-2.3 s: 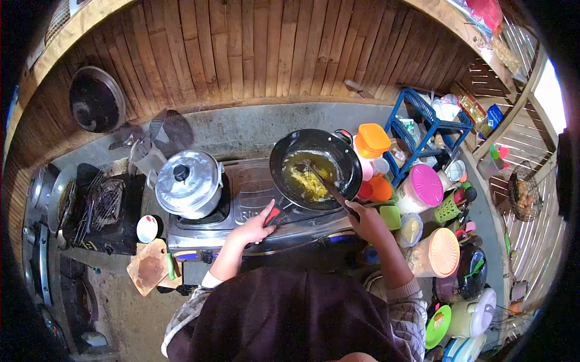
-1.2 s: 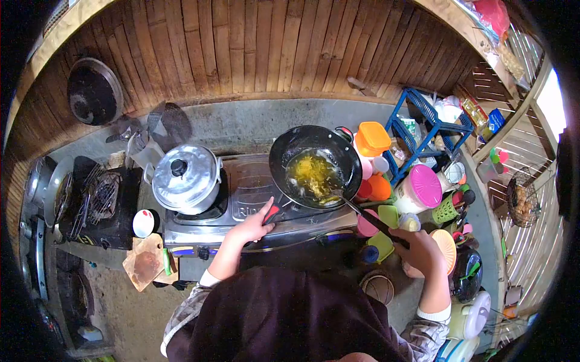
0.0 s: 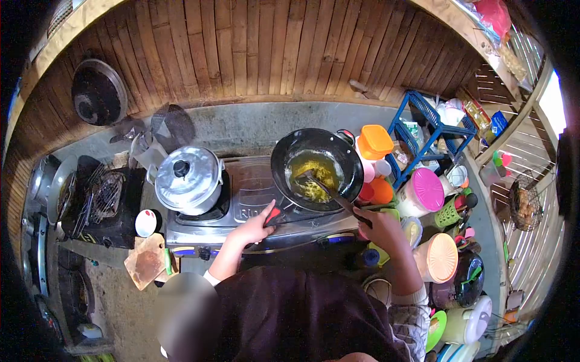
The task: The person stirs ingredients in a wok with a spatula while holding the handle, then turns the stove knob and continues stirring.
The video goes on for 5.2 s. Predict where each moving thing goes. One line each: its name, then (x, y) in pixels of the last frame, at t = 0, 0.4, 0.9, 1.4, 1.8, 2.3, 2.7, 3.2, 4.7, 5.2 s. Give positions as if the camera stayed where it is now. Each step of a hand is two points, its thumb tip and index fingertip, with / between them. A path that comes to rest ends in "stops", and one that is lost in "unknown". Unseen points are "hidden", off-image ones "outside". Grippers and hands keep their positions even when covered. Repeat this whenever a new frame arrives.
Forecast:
dark-handled metal spatula: (333, 195) (334, 181) (352, 209) (370, 219) (370, 220) (357, 212) (331, 195) (337, 189) (371, 222) (361, 216)
right hand: (361, 221)/(358, 208) (353, 206)/(350, 192) (376, 234)/(375, 222) (401, 244)/(398, 231) (402, 247)/(397, 234) (383, 239)/(380, 225) (353, 222)/(350, 207) (353, 217)/(352, 202) (401, 249)/(396, 234) (388, 242)/(385, 227)

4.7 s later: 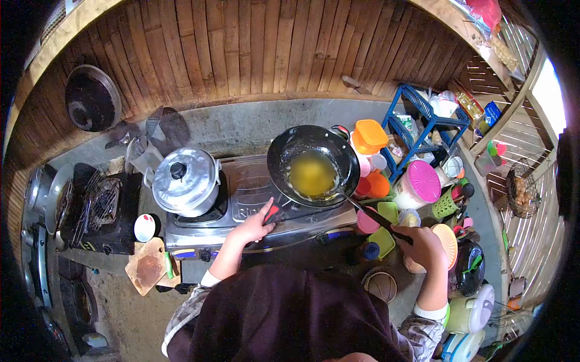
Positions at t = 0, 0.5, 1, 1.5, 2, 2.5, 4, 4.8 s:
dark-handled metal spatula: (370, 214) (360, 210) (347, 186) (357, 199) (366, 212) (368, 214) (350, 215) (360, 218)
left hand: (274, 225)/(270, 195) (274, 224)/(269, 195) (274, 225)/(269, 195) (275, 224)/(270, 194) (274, 224)/(269, 194) (274, 224)/(270, 195) (266, 214)/(280, 214) (264, 211)/(278, 214)
right hand: (401, 240)/(396, 226) (388, 234)/(383, 219) (366, 210)/(365, 196) (377, 221)/(376, 208) (395, 237)/(392, 223) (400, 242)/(396, 227) (369, 241)/(372, 229) (384, 249)/(385, 236)

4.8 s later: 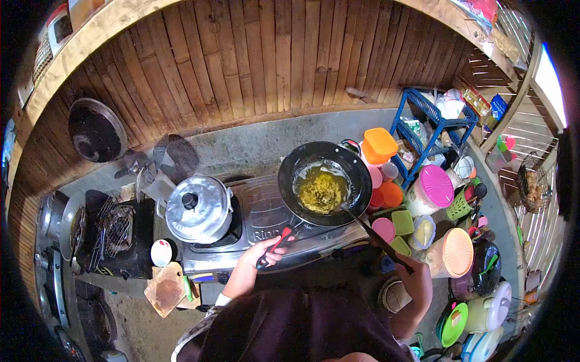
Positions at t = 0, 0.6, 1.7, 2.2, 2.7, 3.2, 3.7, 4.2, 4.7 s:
dark-handled metal spatula: (373, 235) (352, 207) (388, 228) (381, 225) (351, 208) (358, 211) (371, 239) (383, 240) (360, 224)
left hand: (278, 235)/(292, 237) (282, 236)/(281, 239) (288, 233)/(288, 242) (285, 234)/(285, 238) (288, 236)/(286, 247) stops
right hand: (398, 265)/(399, 252) (369, 235)/(371, 223) (411, 245)/(408, 231) (408, 244)/(405, 231) (370, 232)/(371, 220) (369, 232)/(372, 219) (393, 265)/(395, 252) (405, 265)/(407, 250) (379, 248)/(380, 235)

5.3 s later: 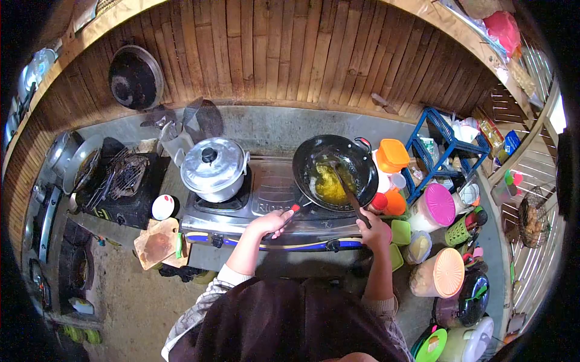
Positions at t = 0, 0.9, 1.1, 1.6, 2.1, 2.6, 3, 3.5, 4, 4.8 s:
dark-handled metal spatula: (350, 195) (369, 225) (368, 224) (347, 198) (357, 196) (370, 219) (377, 224) (352, 197) (358, 194) (377, 221)
right hand: (358, 219)/(363, 205) (390, 254)/(391, 242) (386, 249)/(387, 235) (357, 223)/(360, 208) (369, 220)/(371, 205) (391, 245)/(392, 228) (398, 249)/(398, 234) (367, 223)/(368, 207) (367, 219)/(370, 205) (401, 247)/(398, 232)

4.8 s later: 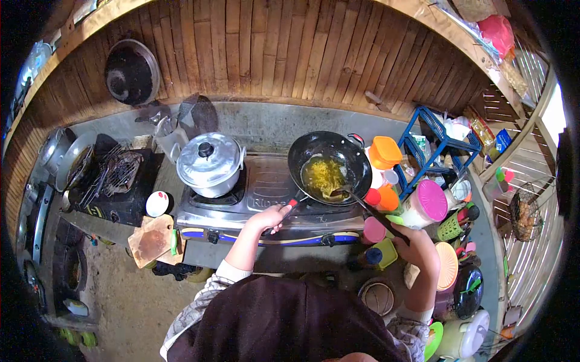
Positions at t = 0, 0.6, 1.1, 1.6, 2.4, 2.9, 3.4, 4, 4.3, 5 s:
dark-handled metal spatula: (373, 214) (361, 205) (344, 183) (355, 192) (371, 216) (373, 213) (355, 204) (344, 180) (356, 195) (377, 215)
right hand: (397, 239)/(394, 224) (382, 229)/(381, 214) (358, 205)/(358, 192) (366, 211)/(366, 198) (396, 242)/(393, 226) (402, 240)/(397, 223) (375, 227)/(374, 211) (355, 206)/(356, 190) (370, 220)/(370, 205) (402, 244)/(400, 226)

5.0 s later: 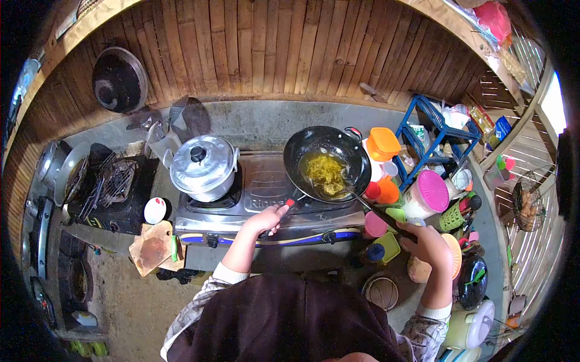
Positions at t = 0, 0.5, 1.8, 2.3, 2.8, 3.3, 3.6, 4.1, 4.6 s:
dark-handled metal spatula: (377, 213) (374, 212) (343, 180) (359, 198) (367, 212) (374, 218) (374, 217) (370, 209) (358, 198)
right hand: (405, 242)/(401, 223) (402, 241)/(398, 223) (356, 203)/(355, 188) (377, 224)/(376, 208) (392, 243)/(390, 226) (400, 248)/(397, 231) (400, 247)/(397, 230) (398, 237)/(395, 221) (376, 223)/(375, 208)

